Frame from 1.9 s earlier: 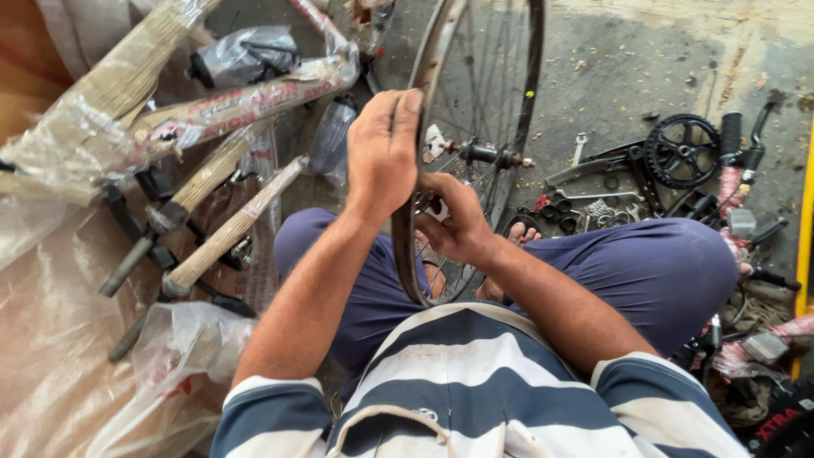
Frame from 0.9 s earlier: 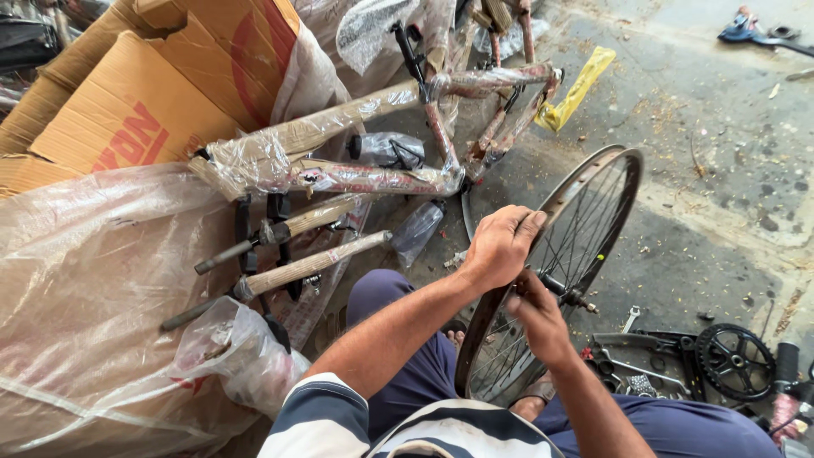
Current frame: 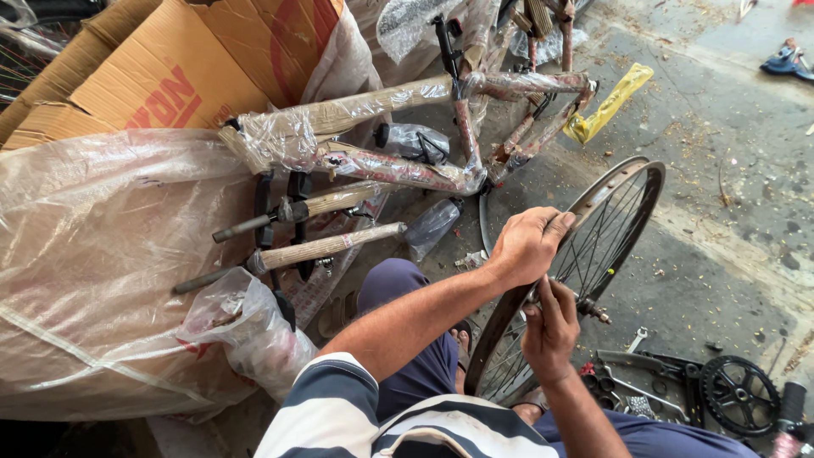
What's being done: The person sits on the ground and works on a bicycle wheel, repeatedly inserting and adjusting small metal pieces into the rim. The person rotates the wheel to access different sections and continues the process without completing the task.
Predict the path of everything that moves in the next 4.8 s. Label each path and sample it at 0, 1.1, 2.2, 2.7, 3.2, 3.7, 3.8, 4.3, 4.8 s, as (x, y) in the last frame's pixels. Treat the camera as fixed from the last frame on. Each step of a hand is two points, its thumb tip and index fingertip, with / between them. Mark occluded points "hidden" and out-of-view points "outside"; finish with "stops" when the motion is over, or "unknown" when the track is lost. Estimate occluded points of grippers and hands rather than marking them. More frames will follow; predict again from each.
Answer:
spoked bicycle wheel without tyre: (570, 286) (578, 285) (584, 284) (582, 281) (576, 277) (582, 278) stops
small metal spoke wrench: (534, 303) (542, 314) (536, 312) (534, 309) (530, 309) (542, 307) (542, 310) (546, 314) (549, 311)
left hand: (569, 215)/(563, 224) (579, 220)/(574, 229) (576, 222)/(567, 236) (573, 222)/(566, 235) (566, 220)/(562, 234) (577, 222)/(571, 238) (580, 221)/(573, 236) (585, 222)/(580, 233) (587, 224)/(582, 242)
right hand: (533, 302)/(542, 280) (539, 313)/(550, 292) (537, 313)/(537, 297) (526, 314)/(527, 302) (526, 316)/(539, 287) (542, 307)/(546, 285) (536, 319)/(549, 291) (540, 312)/(540, 285) (557, 308)/(556, 297)

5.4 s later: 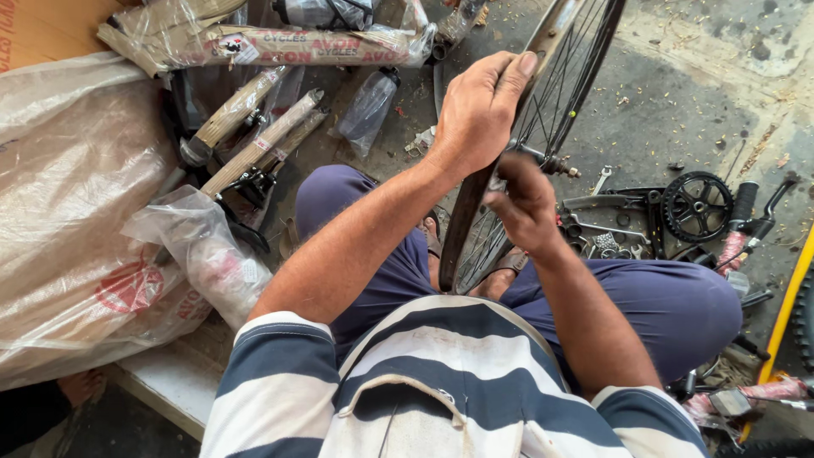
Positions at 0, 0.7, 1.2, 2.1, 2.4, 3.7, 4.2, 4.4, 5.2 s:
small metal spoke wrench: (496, 184) (501, 162) (501, 167) (502, 184) (502, 176) (495, 176) (502, 185) (501, 177) (503, 190)
left hand: (527, 56)/(523, 83) (523, 57)/(522, 81) (528, 53)/(527, 78) (529, 55)/(528, 83) (529, 59)/(532, 79) (520, 54)/(520, 81) (535, 56)/(538, 77) (527, 55)/(528, 78) (510, 111)/(511, 99)
right hand: (490, 196)/(489, 166) (495, 171)/(489, 146) (508, 175)/(505, 160) (478, 194)/(485, 151) (501, 181)/(501, 156) (483, 190)/(505, 159) (495, 191)/(496, 154) (490, 187)/(499, 157) (493, 203)/(496, 165)

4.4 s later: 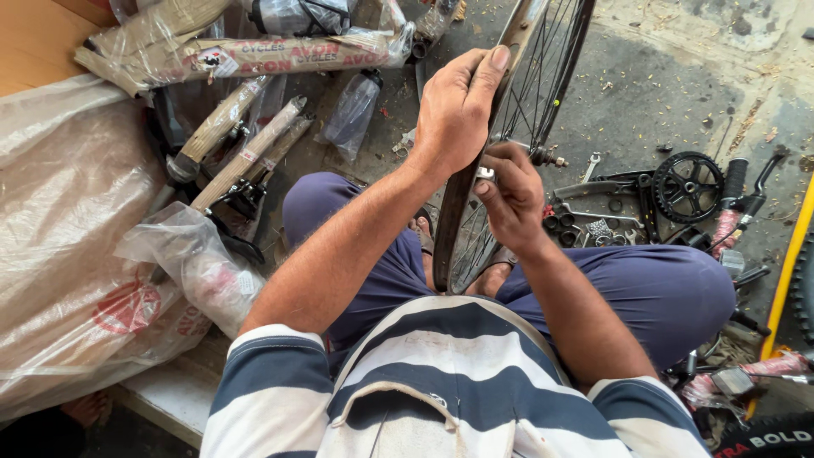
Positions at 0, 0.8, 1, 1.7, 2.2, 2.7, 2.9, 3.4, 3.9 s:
spoked bicycle wheel without tyre: (514, 127) (519, 125) (519, 127) (530, 127) (530, 159) (541, 149) (534, 154) (585, 120) (593, 134)
small metal spoke wrench: (485, 173) (488, 186) (493, 186) (530, 149) (483, 43) (462, 31) (473, 19) (483, 10) (506, 16)
left hand: (499, 49)/(504, 71) (485, 107)/(486, 95) (468, 193)/(476, 169) (476, 194)/(481, 170) (482, 192)/(482, 179) (452, 177)/(454, 169) (449, 162)/(458, 148) unknown
right hand: (475, 183)/(481, 152) (479, 199)/(479, 161) (500, 180)/(492, 159) (537, 154)/(525, 147) (484, 41)/(492, 44) (480, 45)/(488, 46) (486, 37)/(490, 25) (488, 25)/(493, 23) (500, 33)/(513, 27)

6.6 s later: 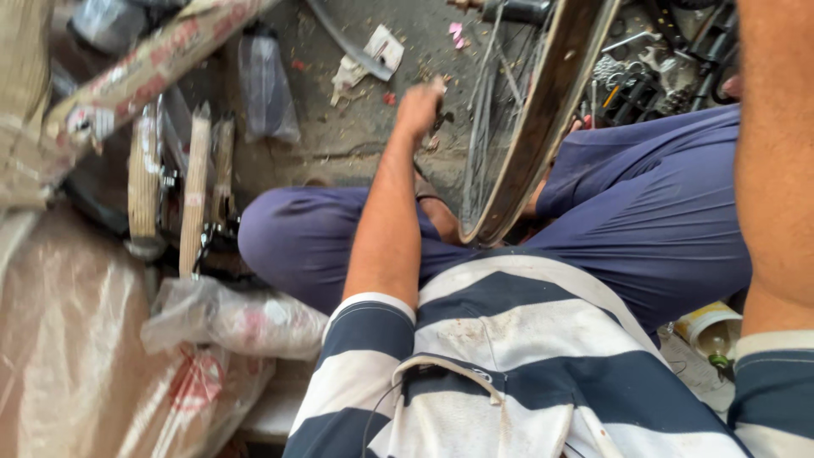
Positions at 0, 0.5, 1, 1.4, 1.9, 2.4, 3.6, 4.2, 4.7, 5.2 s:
spoked bicycle wheel without tyre: hidden hidden outside outside outside outside outside outside outside (495, 9)
small metal spoke wrench: hidden hidden outside (419, 19) (372, 63) hidden (409, 53) (410, 41) (411, 31) (415, 64)
left hand: (460, 56)/(452, 74) (446, 96)/(427, 87) (418, 96)/(371, 28) (317, 37)/outside (327, 48)/outside (374, 50)/outside (449, 109)/outside (435, 78)/outside (433, 84)/(359, 3) (438, 82)/outside

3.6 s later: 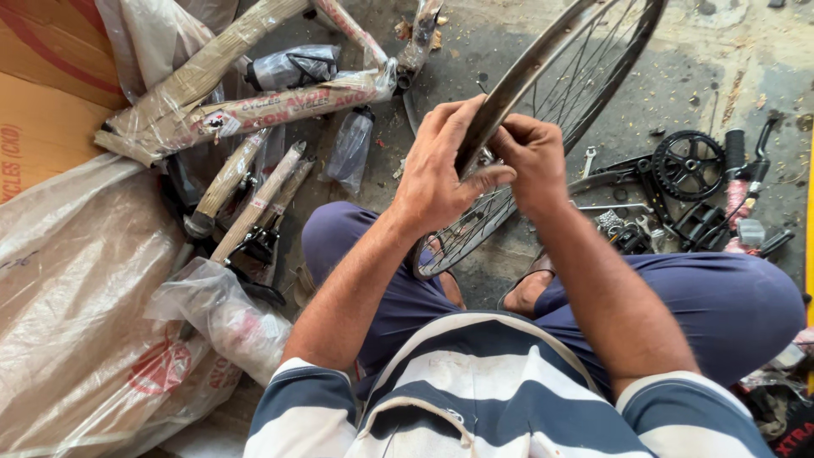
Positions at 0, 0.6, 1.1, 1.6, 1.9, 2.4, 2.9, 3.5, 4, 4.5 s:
spoked bicycle wheel without tyre: (544, 114) (541, 119) (552, 125) (554, 140) (560, 143) (559, 138) (567, 129) (565, 134) (558, 137) (557, 137)
left hand: (513, 183)/(479, 93) (510, 164)/(475, 94) (507, 168)/(480, 113) (509, 168)/(483, 104) (507, 167)/(482, 107) (508, 175)/(487, 128) (507, 165)/(488, 111) (508, 168)/(484, 107) (507, 163)/(481, 118) (505, 158)/(478, 109)
right hand: (491, 129)/(484, 130) (495, 135)/(475, 148) (493, 150)/(486, 164) (502, 172)/(496, 141) (496, 161)/(483, 151) (494, 155)/(484, 143) (497, 162)/(493, 142) (501, 153)/(487, 140) (491, 155)/(488, 135) (479, 172)/(496, 135)

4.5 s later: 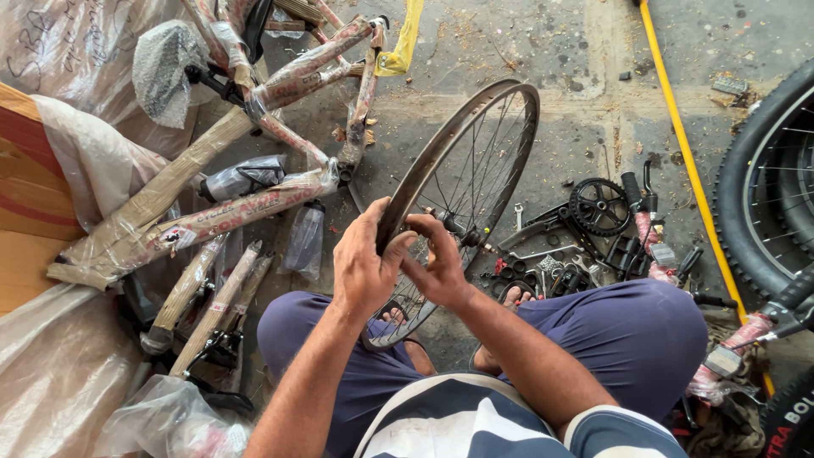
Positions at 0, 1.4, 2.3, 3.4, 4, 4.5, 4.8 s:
spoked bicycle wheel without tyre: (454, 214) (452, 211) (446, 210) (451, 215) (443, 214) stops
small metal spoke wrench: (410, 232) (417, 245) (416, 241) (426, 244) (421, 243) (428, 242) (434, 239)
left hand: (416, 237)/(389, 201) (423, 254)/(393, 210) (402, 248)/(396, 227) (396, 247)/(406, 226) (396, 244)/(407, 223) (407, 242)/(413, 226) (411, 237)/(418, 223)
right hand: (402, 251)/(408, 219) (406, 249)/(408, 231) (424, 237)/(415, 227) (407, 254)/(416, 222) (405, 252)/(415, 223) (433, 224)/(432, 226) (413, 239)/(420, 229)

